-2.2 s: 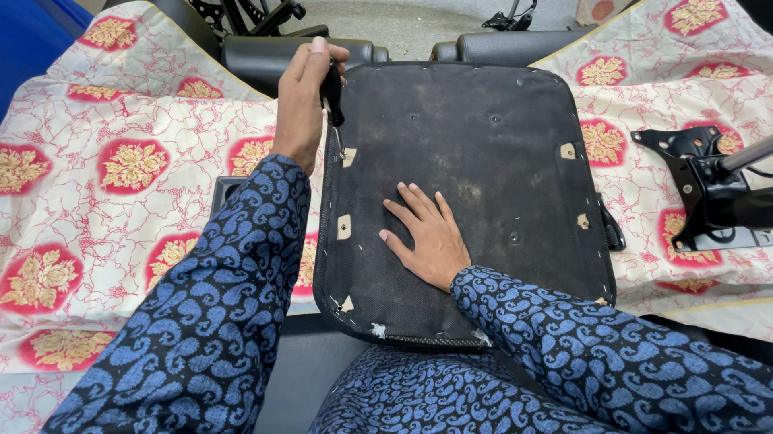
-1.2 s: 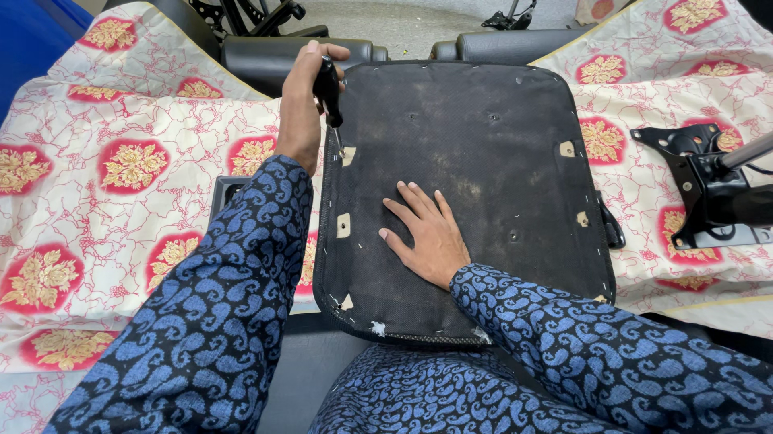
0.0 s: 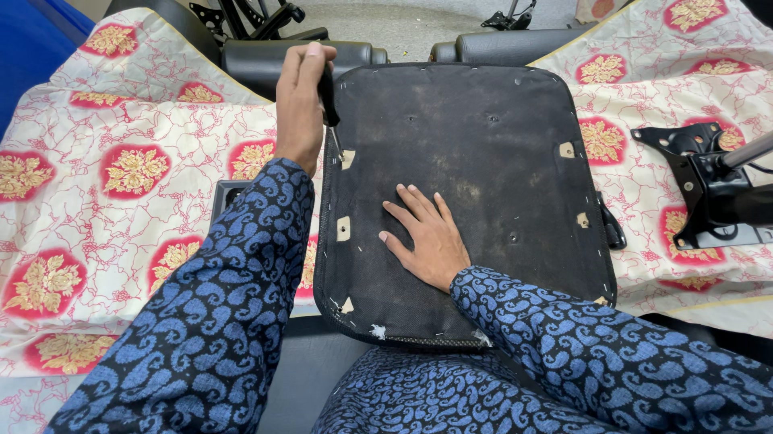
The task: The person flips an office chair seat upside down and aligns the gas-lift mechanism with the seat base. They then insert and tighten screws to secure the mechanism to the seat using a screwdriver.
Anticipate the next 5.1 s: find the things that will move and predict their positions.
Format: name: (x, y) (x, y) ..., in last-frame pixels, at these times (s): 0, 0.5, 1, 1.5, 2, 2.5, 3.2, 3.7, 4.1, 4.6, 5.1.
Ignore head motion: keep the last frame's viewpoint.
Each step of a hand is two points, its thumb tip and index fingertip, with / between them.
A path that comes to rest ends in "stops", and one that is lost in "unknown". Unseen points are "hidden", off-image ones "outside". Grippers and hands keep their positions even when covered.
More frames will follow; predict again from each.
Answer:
left hand: (314, 48)/(334, 57) (339, 73)/(325, 76) (294, 45)/(331, 59) (350, 68)/(334, 73) (309, 43)/(338, 56) (339, 62)/(325, 70) (315, 44)/(342, 54) (341, 64)/(334, 69) (301, 43)/(332, 49) (325, 61)/(315, 67) (298, 51)/(327, 56)

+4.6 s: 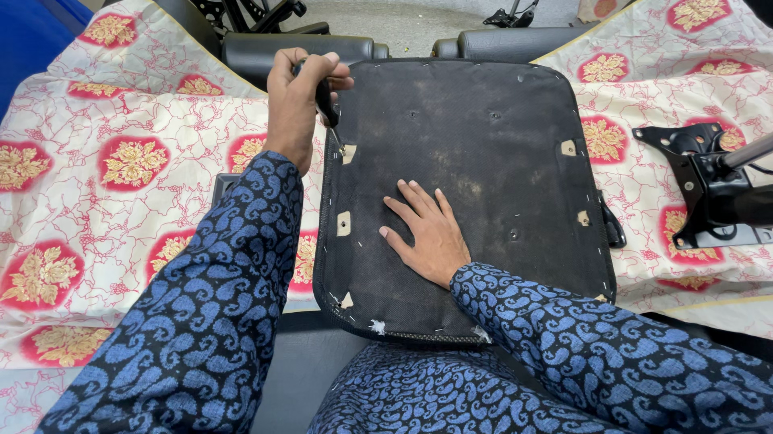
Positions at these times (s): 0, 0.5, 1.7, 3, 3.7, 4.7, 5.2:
left hand: (326, 56)/(316, 62) (299, 46)/(328, 52) (325, 42)/(331, 52) (335, 56)/(315, 59) (341, 57)/(323, 66) (342, 58)/(324, 64) (301, 40)/(333, 53)

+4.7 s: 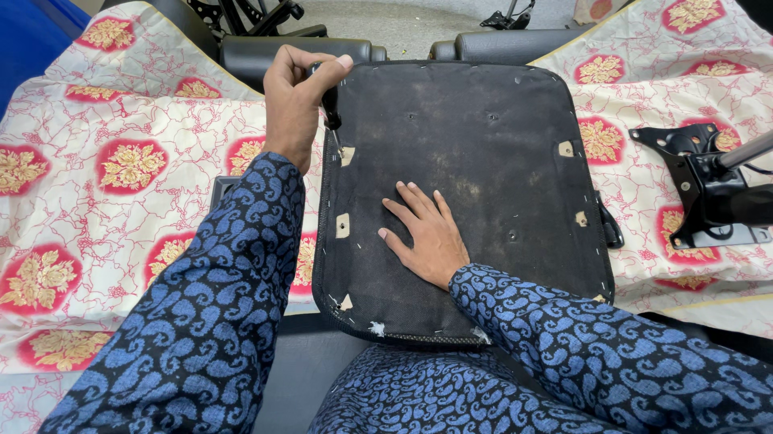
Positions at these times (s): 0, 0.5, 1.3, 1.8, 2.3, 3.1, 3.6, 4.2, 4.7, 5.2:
black-handled screwdriver: (331, 113) (325, 110) (325, 112) (338, 110) (315, 117) (333, 110) (326, 115) stops
left hand: (341, 61)/(323, 67) (300, 44)/(331, 56) (322, 48)/(327, 68) (334, 48)/(348, 63) (305, 58)/(302, 66) (324, 46)/(336, 60) (323, 47)/(325, 63) (317, 58)/(308, 70) (302, 40)/(333, 56) (322, 46)/(318, 61)
right hand: (385, 234)/(388, 203) (385, 234)/(388, 203) (385, 234)/(388, 203) (385, 234)/(388, 203) (375, 217)/(379, 184) (345, 214)/(349, 158) (354, 228)/(358, 182) (373, 240)/(374, 204) stops

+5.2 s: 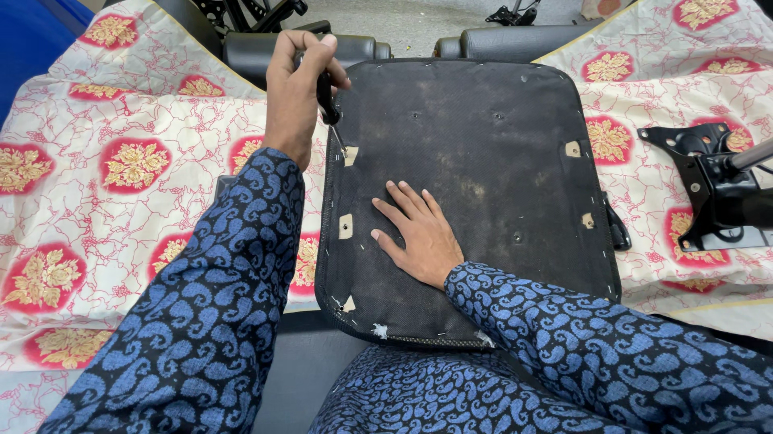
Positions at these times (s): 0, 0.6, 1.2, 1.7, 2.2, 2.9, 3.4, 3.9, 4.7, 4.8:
left hand: (325, 40)/(321, 56) (328, 51)/(314, 60) (311, 41)/(336, 55) (319, 47)/(319, 66) (322, 44)/(331, 58) (288, 39)/(321, 45) (341, 57)/(319, 64) (297, 47)/(329, 51) (321, 45)/(326, 63) (312, 40)/(327, 61)

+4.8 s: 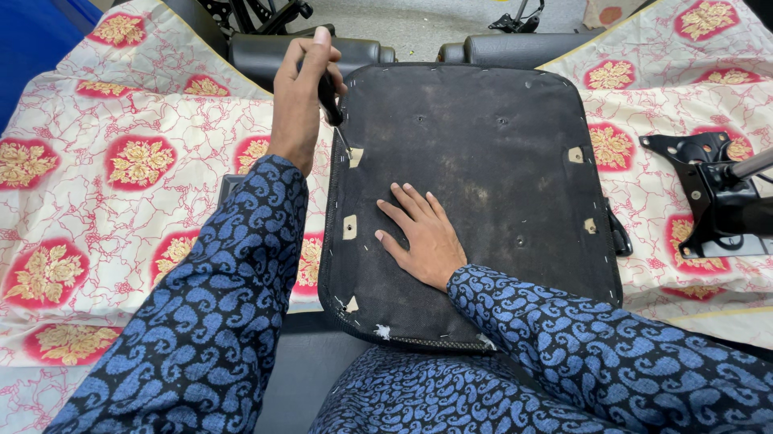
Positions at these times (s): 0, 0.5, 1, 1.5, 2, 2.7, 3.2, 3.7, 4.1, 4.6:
black-handled screwdriver: (331, 111) (314, 90) (377, 165) (411, 193) (417, 194) stops
left hand: (320, 40)/(335, 62) (284, 31)/(279, 44) (339, 120)/(328, 141) (371, 174)/(353, 161) (357, 149)/(349, 148) (365, 148)/(345, 146) (361, 148)/(341, 157) (359, 151)/(342, 151) (356, 154)/(343, 150) (364, 146)/(339, 147)
right hand: (381, 237)/(383, 204) (382, 236)/(383, 203) (411, 212)/(422, 210) (409, 218)/(415, 187) (403, 219)/(414, 227) stops

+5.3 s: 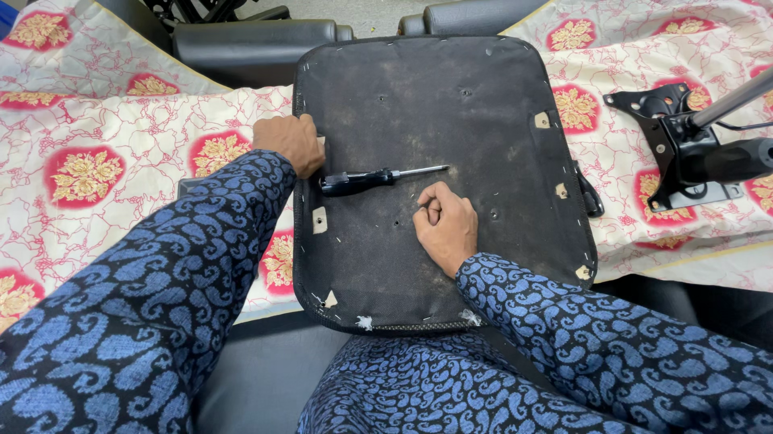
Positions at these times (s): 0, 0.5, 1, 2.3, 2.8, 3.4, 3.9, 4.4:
black-handled screwdriver: (379, 178) (379, 178) (379, 178) (376, 178) (476, 156) (599, 149) (597, 159) (595, 158)
black office chair seat: (438, 181) (438, 181) (438, 181) (438, 181) (438, 181) (438, 181) (438, 181) (417, 178)
left hand: (316, 140)/(298, 144) (316, 142)/(298, 142) (292, 121)/(277, 132) (344, 197)/(335, 176) (444, 200)/(430, 182) (351, 202)/(318, 141) (347, 184)/(295, 140) (319, 160)/(289, 167)
right hand: (420, 210)/(423, 205) (400, 222)/(411, 211) (404, 218)/(410, 213) (403, 219)/(409, 221) (457, 156)/(443, 172) (597, 159)/(607, 155) (582, 164)/(592, 158) (534, 168)/(566, 177)

